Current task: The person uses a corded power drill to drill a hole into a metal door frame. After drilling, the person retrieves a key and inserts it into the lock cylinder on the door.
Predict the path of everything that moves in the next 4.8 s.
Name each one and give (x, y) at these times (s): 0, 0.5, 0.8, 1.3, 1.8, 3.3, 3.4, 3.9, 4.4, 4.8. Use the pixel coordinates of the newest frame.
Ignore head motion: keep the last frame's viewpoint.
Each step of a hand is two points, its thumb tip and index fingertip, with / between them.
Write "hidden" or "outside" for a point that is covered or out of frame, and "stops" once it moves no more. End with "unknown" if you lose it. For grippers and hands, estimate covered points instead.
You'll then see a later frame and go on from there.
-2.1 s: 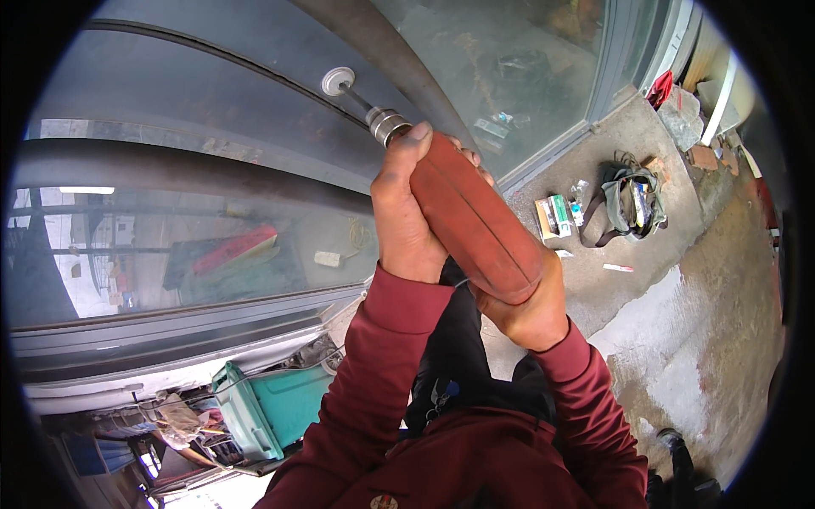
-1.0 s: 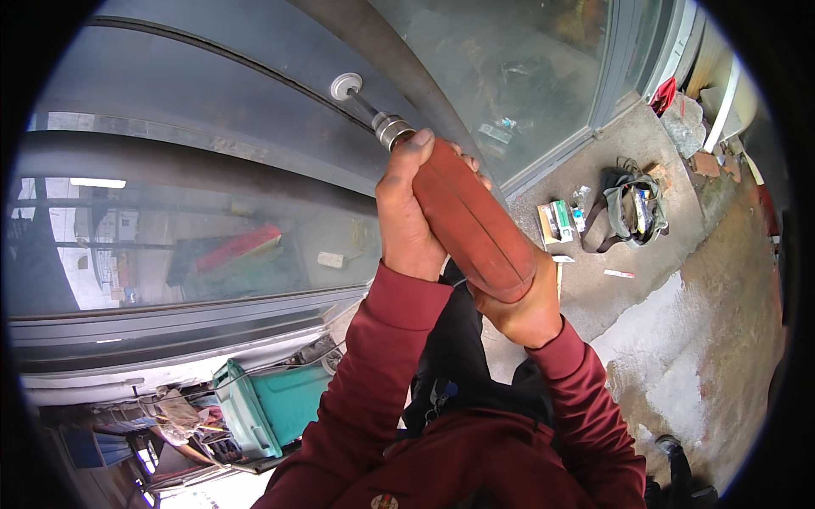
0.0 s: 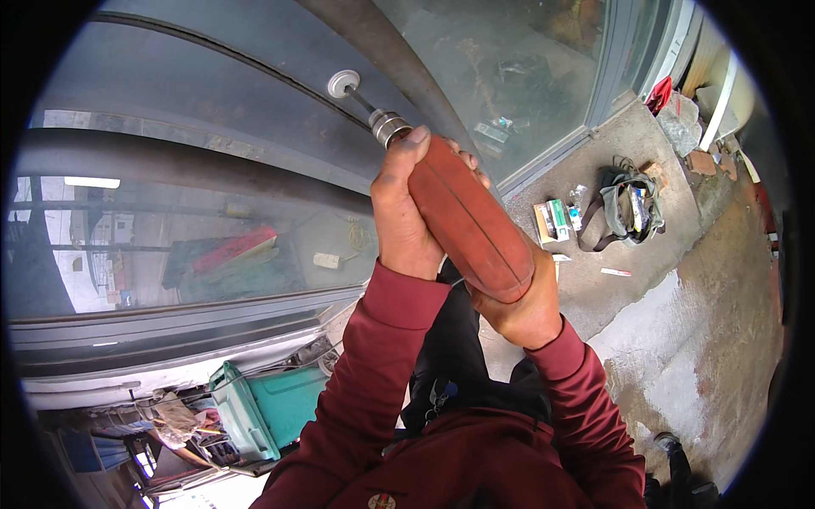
red corded power drill: (463, 209) (463, 210) (461, 211) (460, 211) (463, 211) (509, 332) (503, 327) (486, 338) (462, 351) (454, 347)
left hand: (411, 127)/(443, 149) (407, 128)/(443, 151) (404, 128)/(443, 150) (404, 129)/(445, 151) (407, 132)/(446, 152) (509, 294)/(510, 296) (504, 295)/(508, 299) (485, 302)/(492, 308) (462, 313)/(474, 317) (455, 310)/(467, 314)
right hand: (473, 283)/(483, 245) (471, 285)/(483, 246) (468, 285)/(483, 247) (466, 288)/(483, 242) (471, 289)/(478, 239) (486, 382)/(491, 355) (482, 377)/(486, 352) (463, 374)/(469, 353) (444, 386)/(456, 367) (433, 386)/(453, 365)

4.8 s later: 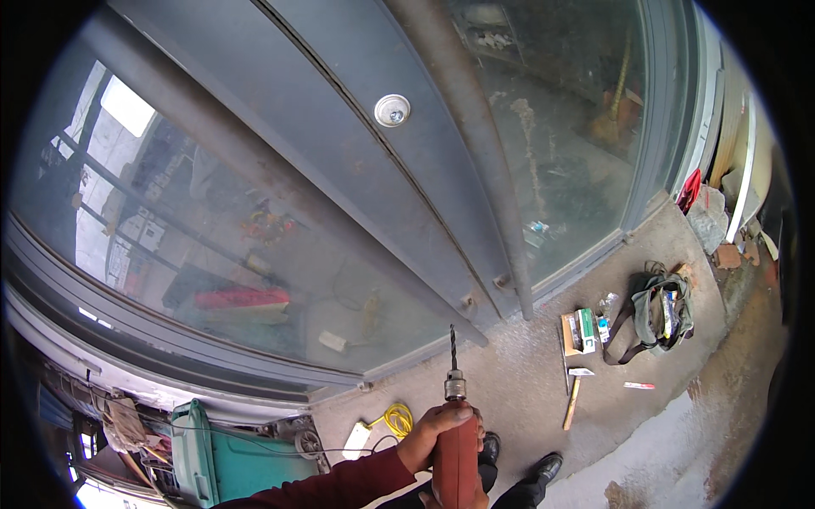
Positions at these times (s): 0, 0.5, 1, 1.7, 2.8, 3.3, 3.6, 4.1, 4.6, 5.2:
red corded power drill: (456, 453) (457, 458) (471, 450) (469, 416) (482, 385) stops
bunch of metal keys and lock picks: hidden hidden hidden hidden hidden hidden hidden (683, 318) (635, 356) (510, 406)
left hand: (465, 410)/(478, 418) (471, 422)/(476, 427) (485, 419)/(483, 424) (480, 406)/(472, 401) (480, 378)/(477, 364) (460, 453)/(459, 450) (478, 473)/(474, 471) (535, 435)/(530, 426) (607, 346)/(621, 366) (519, 390)/(531, 394)
right hand: (417, 494)/(447, 474) (419, 502)/(447, 475) (436, 489)/(444, 482) (514, 468)/(526, 460) (586, 423)/(586, 421) (671, 330)/(671, 328) (665, 317)/(666, 315) (679, 323)/(682, 324) (639, 366)/(632, 356) (517, 416)/(498, 409)

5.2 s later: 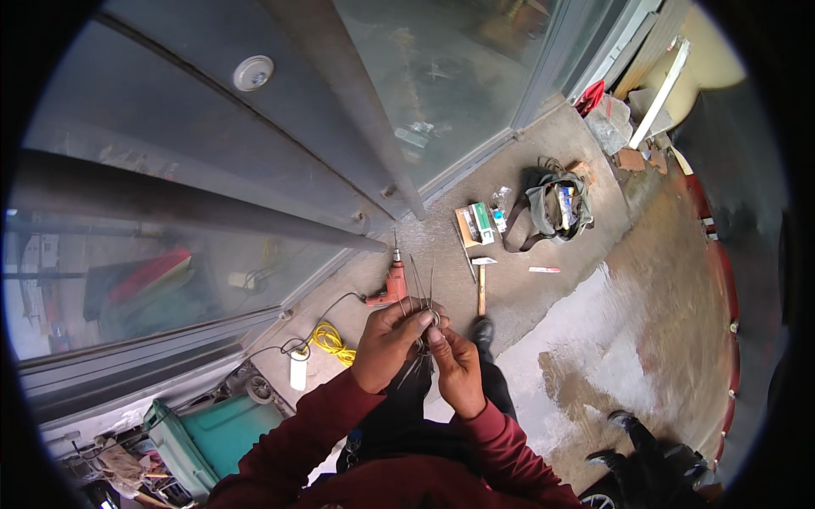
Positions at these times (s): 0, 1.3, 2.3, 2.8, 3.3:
bunch of metal keys and lock picks: (424, 326) (450, 354) (395, 377) (424, 382) (456, 272)
left hand: (428, 312)/(440, 312) (431, 315)/(437, 325) (369, 377)/(383, 361) (375, 388)/(398, 368) (216, 315)/(190, 274)
right hand: (432, 334)/(414, 328) (469, 340)/(451, 355) (407, 384)/(403, 345) (408, 391)/(402, 380) (432, 279)/(416, 264)

